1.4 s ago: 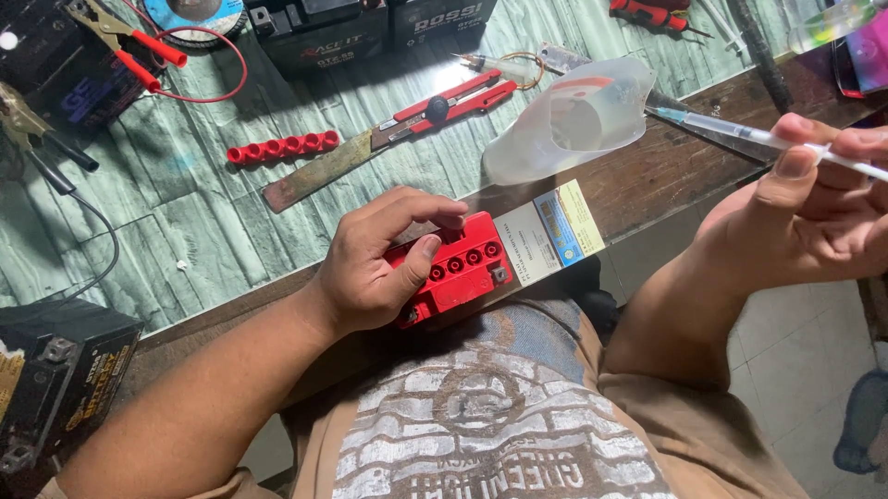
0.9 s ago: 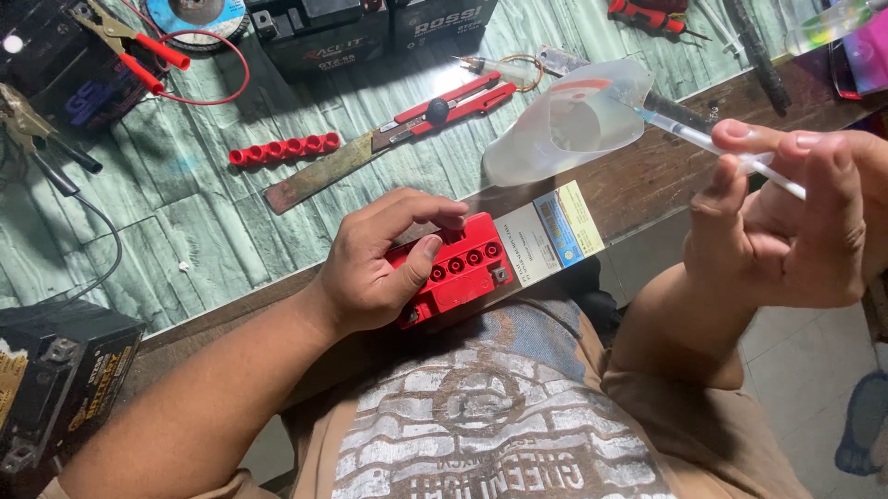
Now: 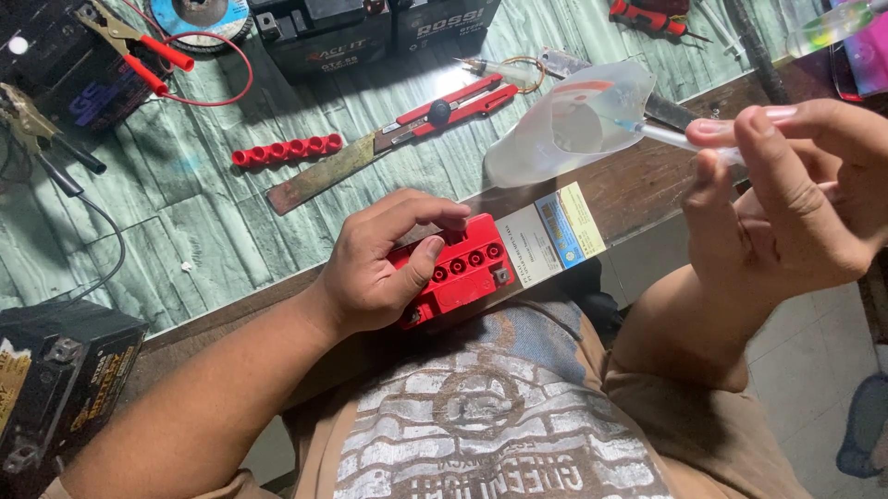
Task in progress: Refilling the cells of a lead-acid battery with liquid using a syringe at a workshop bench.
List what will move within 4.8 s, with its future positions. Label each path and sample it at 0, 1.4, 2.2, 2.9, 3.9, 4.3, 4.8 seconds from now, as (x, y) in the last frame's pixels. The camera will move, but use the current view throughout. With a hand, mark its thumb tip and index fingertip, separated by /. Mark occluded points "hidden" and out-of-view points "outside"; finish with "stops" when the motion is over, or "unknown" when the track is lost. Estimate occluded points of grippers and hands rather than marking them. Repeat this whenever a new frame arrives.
thin clear syringe with white plunger: (701, 144) (720, 214) (535, 263) (490, 259) (490, 268) (491, 271) (489, 262)
left hand: (436, 240)/(463, 213) (423, 236)/(464, 217) (438, 240)/(465, 227) (477, 273)/(498, 252) (482, 281)/(495, 254) (478, 285)/(498, 261) (488, 301)/(490, 252)
right hand: (716, 141)/(740, 119) (798, 199)/(804, 213) (548, 265)/(580, 261) (503, 280)/(495, 259) (502, 280)/(494, 267) (502, 288)/(496, 279) (497, 280)/(490, 269)

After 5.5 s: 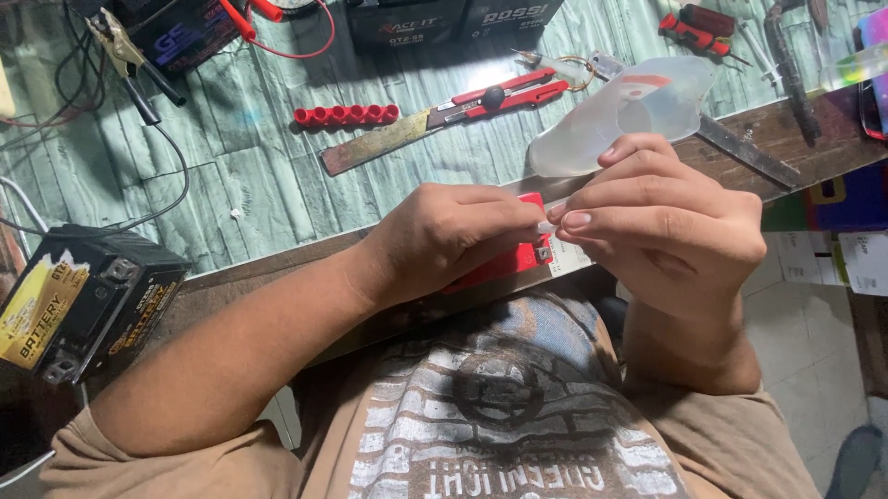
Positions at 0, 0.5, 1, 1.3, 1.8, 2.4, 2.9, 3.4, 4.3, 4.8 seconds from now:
left hand: (529, 257)/(543, 221) (526, 256)/(541, 220) (525, 254)/(539, 222) (523, 247)/(540, 222) stops
right hand: (565, 231)/(572, 218) (564, 234)/(583, 216) (563, 232)/(593, 216) (565, 231)/(608, 213) (572, 223)/(622, 209) (576, 228)/(627, 207) (586, 233)/(642, 204) (600, 222)/(643, 208) (614, 216)/(665, 211) (623, 224)/(673, 218)

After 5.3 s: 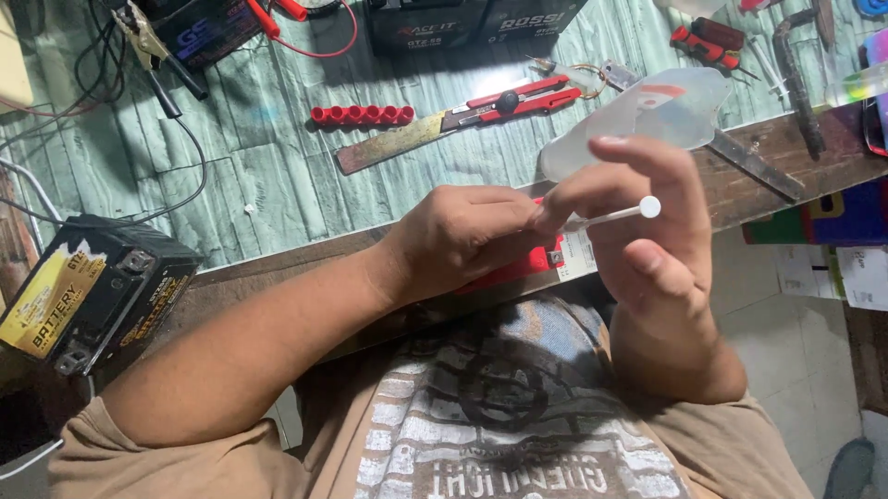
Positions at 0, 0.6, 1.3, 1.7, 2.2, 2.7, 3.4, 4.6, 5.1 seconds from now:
thin clear syringe with white plunger: (583, 223) (587, 233) (764, 211) (862, 129) (840, 99) (833, 96) (804, 102) (593, 228) (563, 230)
left hand: (539, 243)/(553, 220) (516, 233)/(545, 200) (504, 217)/(528, 175) (506, 216)/(525, 171) (511, 215)/(527, 173) (515, 218)/(528, 175) (517, 218)/(529, 176) (517, 207)/(534, 191) (521, 211)/(537, 196)
right hand: (631, 248)/(613, 152) (568, 248)/(621, 195) (735, 211)/(860, 198) outside/(875, 114) (831, 86)/(820, 101) (825, 87)/(830, 107) (828, 87)/(884, 86) (613, 244)/(635, 224) (574, 251)/(579, 227)

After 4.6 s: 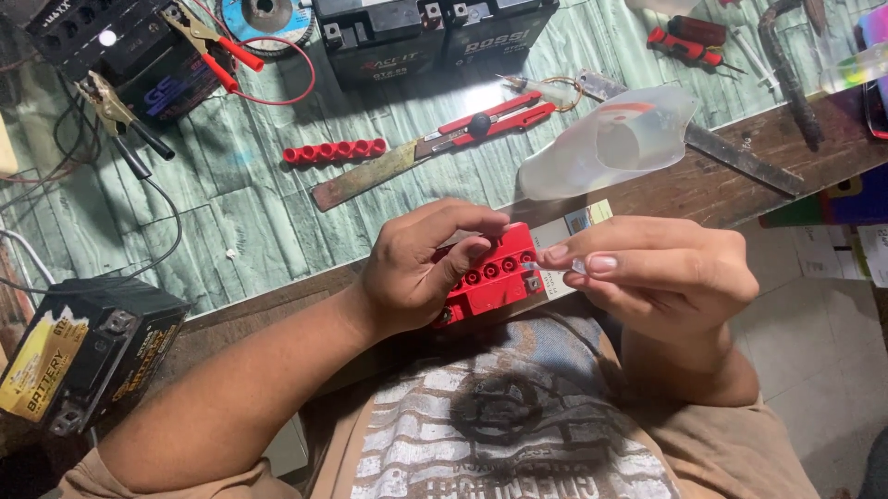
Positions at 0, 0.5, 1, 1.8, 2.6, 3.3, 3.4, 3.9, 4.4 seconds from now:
thin clear syringe with white plunger: (555, 265) (528, 266) (531, 262) (528, 265) (537, 275) (543, 274) stops
left hand: (479, 246)/(501, 223) (484, 249)/(504, 228) (507, 266)/(522, 259) (528, 294)/(522, 271) (517, 293)/(535, 261) (515, 289)/(532, 265) (514, 288)/(530, 264) (517, 294)/(533, 266) (519, 294)/(532, 268)
right hand: (577, 280)/(596, 260) (541, 287)/(542, 263) (538, 288)/(539, 260) (538, 280)/(534, 266) (548, 291)/(555, 277) (565, 291)/(585, 281) (569, 291)/(588, 279) (576, 287)/(602, 281) (578, 294)/(623, 279)

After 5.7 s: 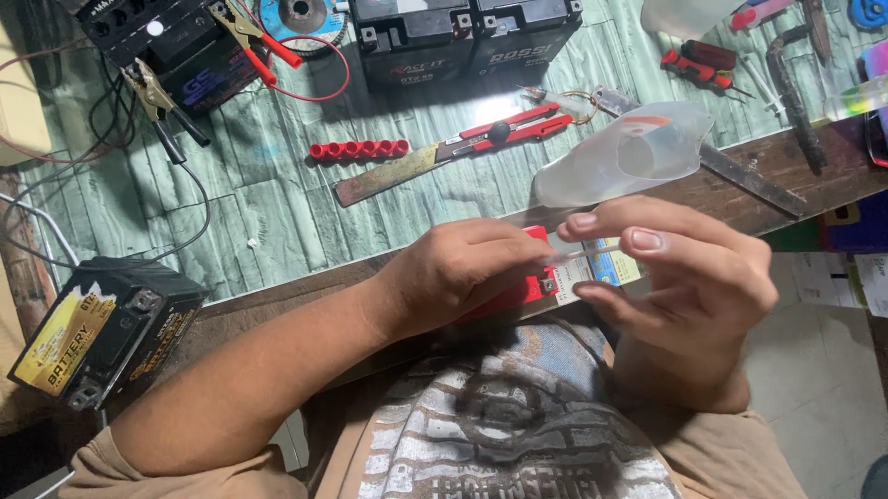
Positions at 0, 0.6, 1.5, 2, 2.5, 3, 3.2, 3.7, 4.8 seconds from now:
thin clear syringe with white plunger: (569, 255) (583, 262) (801, 193) (788, 164) (782, 167) (781, 169) (779, 170) (769, 171) (805, 174)
left hand: (533, 285)/(546, 256) (534, 271)/(556, 230) (543, 304)/(555, 220) (542, 300)/(557, 222) (541, 296)/(555, 223) (537, 284)/(556, 223) (538, 281)/(558, 222) (533, 270)/(559, 223) (516, 244)/(553, 210)
right hand: (578, 298)/(634, 238) (562, 284)/(675, 247) (834, 179)/(852, 189) (791, 151)/(819, 155) (785, 153)/(805, 158) (786, 151)/(799, 159) (783, 157)/(815, 167) (782, 162)/outside outside

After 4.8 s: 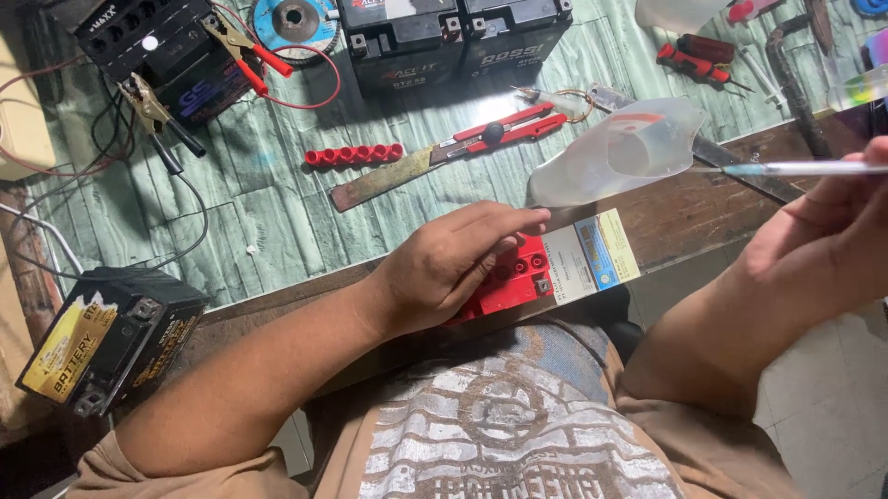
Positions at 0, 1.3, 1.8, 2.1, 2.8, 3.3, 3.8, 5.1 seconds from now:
thin clear syringe with white plunger: (805, 168) (578, 260) (545, 264) (542, 263) (549, 270) (552, 269) (556, 269) (561, 269)
left hand: (508, 246)/(544, 212) (510, 253)/(543, 216) (521, 267)/(546, 238) (521, 278)/(538, 257) (531, 286)/(540, 267) stops
right hand: outside (605, 263)/(644, 249) (556, 277)/(567, 259) (547, 280)/(553, 259) (561, 285)/(567, 273) (565, 287)/(574, 276) (568, 286)/(583, 273) (573, 283)/(603, 281)

